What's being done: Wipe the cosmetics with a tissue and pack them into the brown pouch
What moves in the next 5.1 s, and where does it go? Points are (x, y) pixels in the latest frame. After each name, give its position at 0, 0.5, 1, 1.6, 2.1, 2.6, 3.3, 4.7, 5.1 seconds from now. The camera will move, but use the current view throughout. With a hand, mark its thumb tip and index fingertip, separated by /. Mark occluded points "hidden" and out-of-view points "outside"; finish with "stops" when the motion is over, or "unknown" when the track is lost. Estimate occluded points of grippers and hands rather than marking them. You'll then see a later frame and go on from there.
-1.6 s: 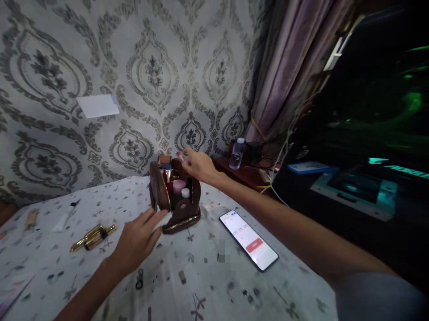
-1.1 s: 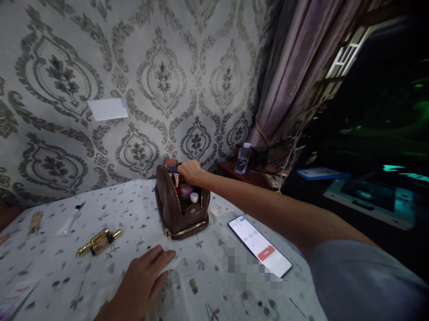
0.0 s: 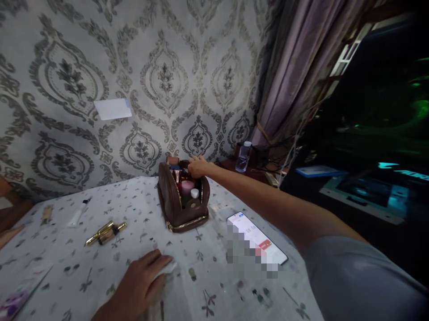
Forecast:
gold lipstick tube: (100, 233) (100, 233) (100, 233) (124, 240) (132, 256) (113, 298) (113, 292) (131, 276) (115, 294)
white tissue: (168, 267) hidden hidden (107, 257) (123, 267) (99, 298) (101, 305) (112, 308) (96, 295)
left hand: (160, 271)/(171, 260) (139, 271)/(149, 260) (88, 242)/(95, 229) (109, 257)/(116, 242) (126, 270)/(128, 251) (111, 268)/(104, 285) (101, 267)/(121, 274) (126, 287)/(127, 296) (95, 267)/(105, 286)
right hand: (191, 174)/(188, 174) (190, 168)/(185, 170) (153, 220)/(142, 224) (117, 260)/(118, 248) (124, 273)/(125, 256) (113, 314)/(105, 295) (108, 311)/(115, 298) (132, 276)/(136, 261) (108, 319)/(127, 292)

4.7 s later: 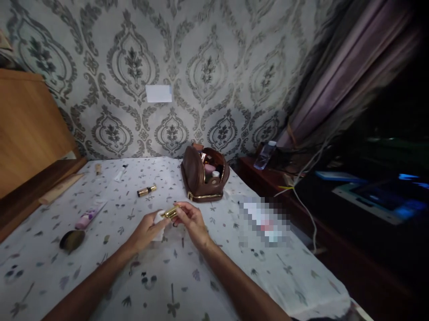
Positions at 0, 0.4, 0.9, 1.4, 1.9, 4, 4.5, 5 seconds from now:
gold lipstick tube: (170, 213) (162, 219) (157, 221) (207, 167) (213, 155) hidden hidden (207, 153)
white tissue: (159, 226) (149, 217) (151, 219) (161, 220) (162, 222) hidden hidden hidden
left hand: (169, 217)/(166, 225) (150, 200)/(151, 216) (155, 203)/(159, 213) (170, 216)/(170, 226) (172, 219)/(169, 228) unknown
right hand: (175, 210)/(173, 206) (161, 227)/(167, 221) (156, 239)/(163, 230) (203, 169)/(206, 170) (215, 159)/(216, 155) (204, 157)/(207, 154) (205, 158)/(207, 155) (213, 145)/(211, 147)

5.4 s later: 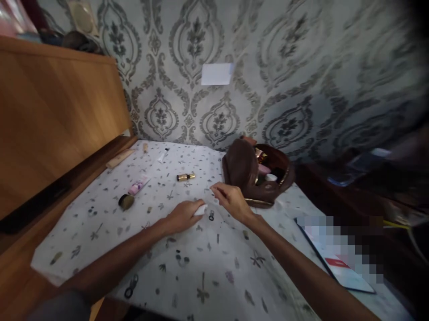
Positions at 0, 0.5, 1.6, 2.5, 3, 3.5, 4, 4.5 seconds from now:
pink and white cream tube: (138, 186) hidden (195, 216) (191, 209) (205, 197) (197, 204) (201, 204) (196, 205)
white tissue: (200, 210) (139, 177) (195, 199) (185, 192) (198, 202) (186, 195) (196, 200) (187, 194)
left hand: (203, 213)/(205, 211) (142, 180)/(136, 175) (203, 196)/(200, 191) (190, 177)/(191, 179) (211, 202)/(202, 193) (193, 180)/(188, 188) (197, 183)/(200, 189) (194, 182)/(190, 195)
right hand: (212, 189)/(211, 194) (181, 208)/(178, 211) (203, 214)/(190, 208) (202, 215)/(194, 205) (210, 210)/(210, 203) (197, 216)/(198, 206) (204, 208)/(201, 208) (193, 211)/(194, 216)

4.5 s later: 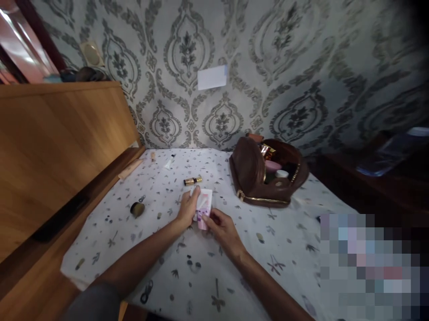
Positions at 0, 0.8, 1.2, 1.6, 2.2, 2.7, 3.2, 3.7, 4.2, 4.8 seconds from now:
gold tube with black band: (193, 180) (193, 180) (193, 180) (193, 180) (193, 180) (193, 180) (193, 180) (193, 180) (193, 180) (200, 198)
pink and white cream tube: (204, 209) (237, 200) (313, 209) (373, 175) (311, 168) (271, 165) (267, 170) stops
white tissue: (194, 198) (215, 223) (259, 186) (258, 177) (257, 176) (256, 176) (259, 176) (235, 192) (213, 221) (214, 214)
left hand: (200, 186)/(199, 200) (221, 200)/(218, 216) (266, 178)/(269, 177) (261, 171)/(267, 166) (258, 173)/(274, 165) (256, 174)/(270, 164) (257, 174)/(277, 162) (236, 194)/(243, 183) (212, 223)/(215, 217) (198, 185)/(199, 184)
right hand: (201, 215)/(203, 220) (224, 205)/(223, 208) (304, 209)/(288, 211) (359, 188)/(353, 183) (323, 157)/(328, 157) (276, 159)/(278, 159) (280, 165)/(273, 169) (297, 186)/(285, 187) (287, 198)/(276, 188) (242, 210)/(233, 204)

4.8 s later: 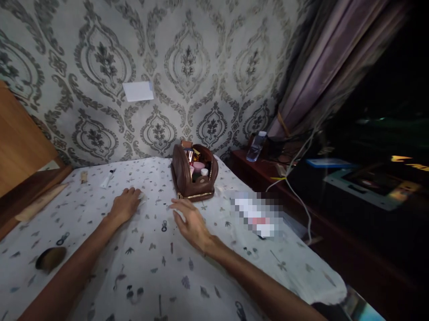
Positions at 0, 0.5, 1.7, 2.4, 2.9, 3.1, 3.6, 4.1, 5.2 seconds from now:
gold tube with black band: (142, 211) (150, 228) (160, 210) (163, 214) (152, 217) (150, 218) (157, 210) (162, 209) (154, 225)
white tissue: (153, 224) (151, 217) (154, 230) (154, 233) (137, 219) (136, 218) (157, 232) (156, 231) (144, 227)
left hand: (139, 198)/(141, 196) (152, 210)/(152, 210) (156, 214)/(162, 212) (161, 223)/(159, 224) (142, 206)/(145, 209) (140, 203)/(146, 207) (159, 218)/(164, 214) (160, 218)/(161, 217) (146, 208)/(150, 210)
right hand: (174, 212)/(167, 208) (145, 229)/(148, 228) (149, 226)/(153, 217) (163, 211)/(164, 216) (153, 223)/(158, 219) (149, 228)/(154, 226) (153, 226)/(157, 236) (159, 217)/(160, 219) (148, 232)/(156, 230)

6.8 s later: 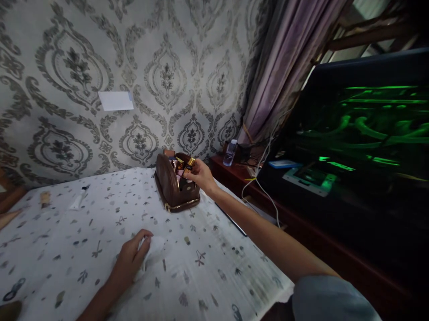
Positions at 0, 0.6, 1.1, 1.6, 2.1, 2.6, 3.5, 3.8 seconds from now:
gold tube with black band: (187, 169) (183, 180) (184, 179) (197, 187) (201, 189) (200, 184) (184, 181) (184, 183)
white tissue: (150, 250) (153, 249) (153, 251) (163, 243) hidden hidden hidden hidden
left hand: (152, 236)/(152, 242) (152, 237)/(153, 243) (152, 237)/(153, 244) (160, 233)/(164, 229) (168, 206)/(181, 195) (173, 206)/(182, 195) (168, 209)/(182, 201) (157, 221)/(173, 215)
right hand: (182, 174)/(187, 166) (179, 181)/(182, 178) (180, 179)/(184, 176) (198, 189)/(197, 186) (203, 192)/(197, 189) (201, 185)/(198, 183) (182, 186)/(182, 186) (183, 186)/(181, 184)

